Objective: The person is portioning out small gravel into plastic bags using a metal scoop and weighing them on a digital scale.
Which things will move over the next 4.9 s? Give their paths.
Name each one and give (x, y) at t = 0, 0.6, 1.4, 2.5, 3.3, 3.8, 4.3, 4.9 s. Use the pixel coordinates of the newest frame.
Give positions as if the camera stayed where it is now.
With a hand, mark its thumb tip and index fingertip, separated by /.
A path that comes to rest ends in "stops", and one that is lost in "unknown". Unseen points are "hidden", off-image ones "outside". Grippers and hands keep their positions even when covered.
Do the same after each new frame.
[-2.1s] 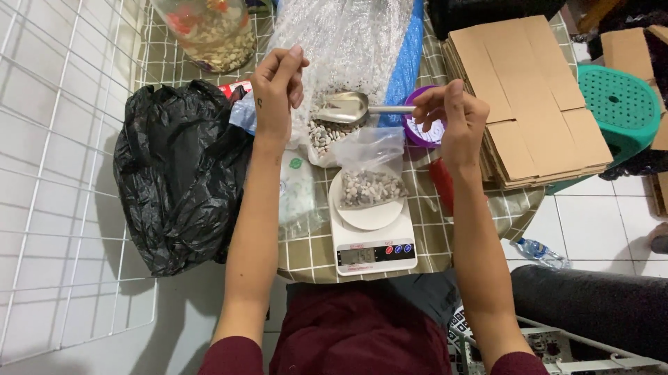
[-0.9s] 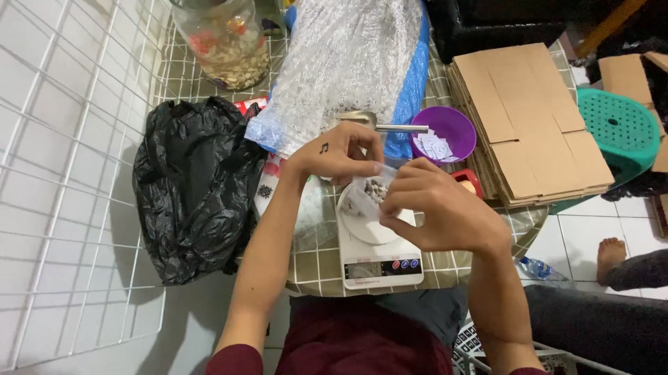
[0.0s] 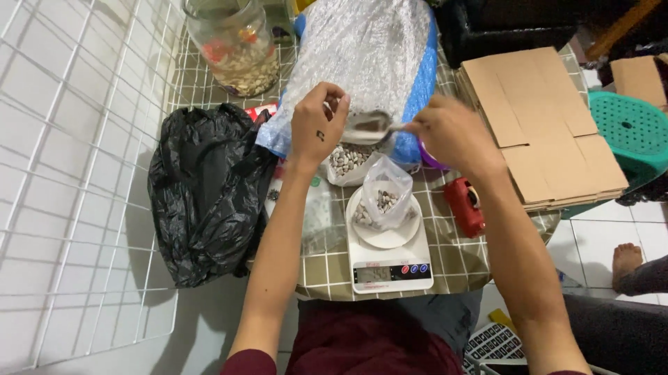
metal scoop: (374, 127) (428, 172) (407, 178) (412, 185) (428, 181) (458, 147) (412, 100) (454, 133)
left hand: (347, 94)/(344, 98) (376, 114)/(372, 112) (366, 224)/(360, 195) (360, 228)/(359, 200) (365, 230)/(361, 202) (345, 222)/(344, 203) (325, 208)/(319, 194) (327, 208)/(323, 198)
right hand: (408, 130)/(416, 131) (481, 161)/(478, 154) (437, 138)/(436, 150) (452, 156)/(454, 169) (471, 154)/(467, 172) (513, 130)/(503, 146) (462, 99)/(456, 90) (511, 143)/(506, 146)

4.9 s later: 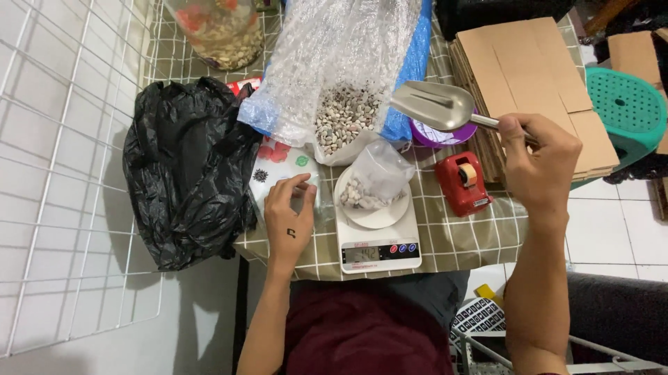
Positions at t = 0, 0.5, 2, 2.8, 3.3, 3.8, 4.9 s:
metal scoop: (447, 107) (450, 112) (392, 173) (398, 170) (419, 170) (442, 125) (449, 91)
small clear plastic bag of gravel: (377, 179) (377, 179) (375, 188) (378, 191) stops
left hand: (314, 188)/(310, 178) (318, 190)/(313, 179) (365, 208)/(343, 173) (359, 209)/(353, 204) (360, 208)/(355, 210) (346, 220)/(344, 214) (304, 186)/(320, 182)
right hand: (505, 118)/(500, 121) (496, 125)/(500, 122) (426, 145)/(422, 145) (429, 137)/(425, 147) (454, 144)/(449, 157) (492, 107)/(482, 114) (501, 94)/(508, 98)

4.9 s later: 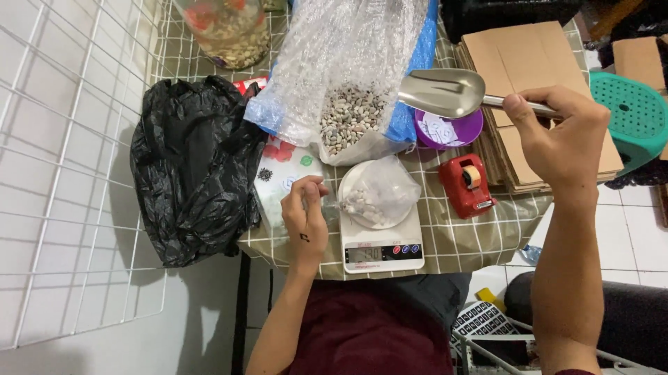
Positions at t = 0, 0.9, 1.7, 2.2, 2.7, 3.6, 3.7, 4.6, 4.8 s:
metal scoop: (455, 93) (411, 179) (395, 178) (400, 187) (434, 181) (414, 97) (423, 106) (425, 122) (394, 115)
left hand: (310, 185)/(325, 180) (383, 229)/(352, 178) (371, 224)/(342, 178) (363, 215)/(337, 176) (358, 215)/(340, 176) (305, 194)/(305, 182) (307, 193)/(304, 182) (317, 192)/(318, 182) (317, 189)/(318, 177)
right hand: (507, 96)/(515, 100) (449, 166)/(449, 154) (435, 156)/(435, 167) (447, 177)/(443, 178) (485, 174)/(472, 182) (445, 122)/(457, 114) (460, 137)/(462, 133) (473, 133)/(471, 135) (427, 112)/(435, 114)

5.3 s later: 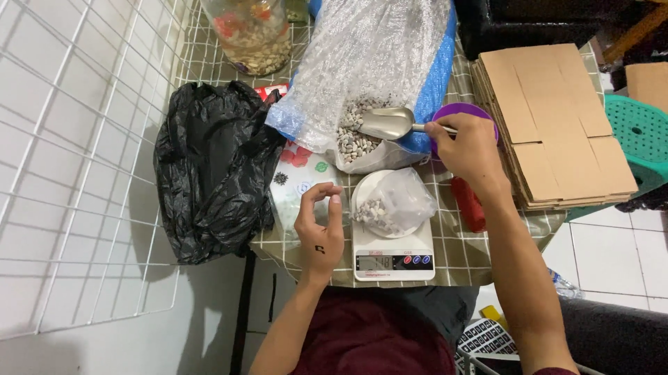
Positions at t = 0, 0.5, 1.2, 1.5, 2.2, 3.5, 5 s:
metal scoop: (395, 123) (412, 133) (381, 131) (390, 127) (472, 170) (486, 112) (403, 124)
left hand: (332, 196)/(332, 185) (337, 186)/(332, 172) (329, 162)/(329, 148) (328, 161)/(331, 146) (334, 162)/(338, 151) (388, 216)/(373, 196) (344, 167)/(342, 160)
right hand: (426, 126)/(431, 128) (454, 132)/(455, 130) (417, 122)/(415, 125) (433, 124)/(427, 124) (537, 166)/(542, 162) (418, 202)/(453, 185) (444, 125)/(428, 113)

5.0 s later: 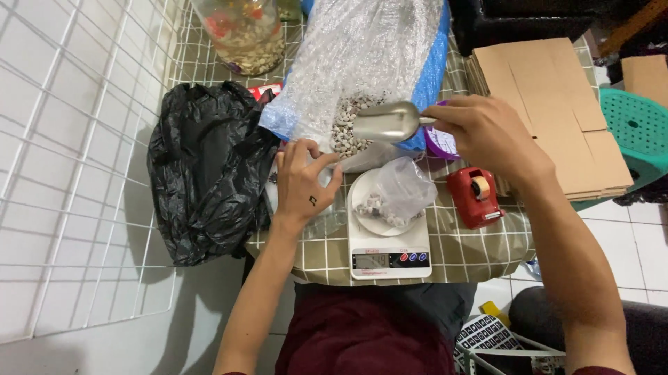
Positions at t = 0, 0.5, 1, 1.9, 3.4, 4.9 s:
metal scoop: (397, 122) (381, 127) (380, 128) (486, 142) (431, 118) (377, 116)
left hand: (338, 166)/(337, 158) (339, 168)/(336, 162) (344, 168)/(339, 155) (346, 165)/(331, 143) (328, 150)/(326, 155) (380, 215)/(367, 200)
right hand: (437, 122)/(421, 111) (416, 119)/(411, 120) (415, 122)/(405, 120) (542, 145)/(527, 130) (461, 133)/(458, 124) (404, 213)/(406, 196)

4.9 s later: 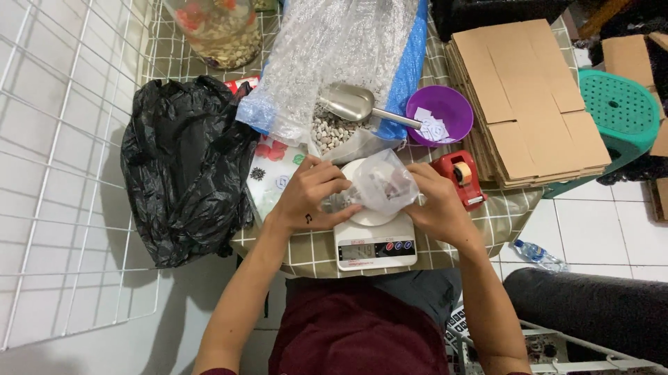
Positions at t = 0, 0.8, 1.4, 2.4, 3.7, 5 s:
metal scoop: (356, 105) (356, 105) (356, 105) (356, 100) (382, 62) (349, 81)
left hand: (363, 205)/(350, 191) (269, 156)/(290, 173) (268, 161)/(287, 176) (333, 172)/(332, 161) (328, 140)/(328, 144) (315, 114)/(308, 77)
right hand: (388, 202)/(388, 185) (485, 192)/(466, 215) (497, 189)/(485, 209) (386, 119)/(384, 110) (414, 53)/(398, 45) (389, 81)/(365, 73)

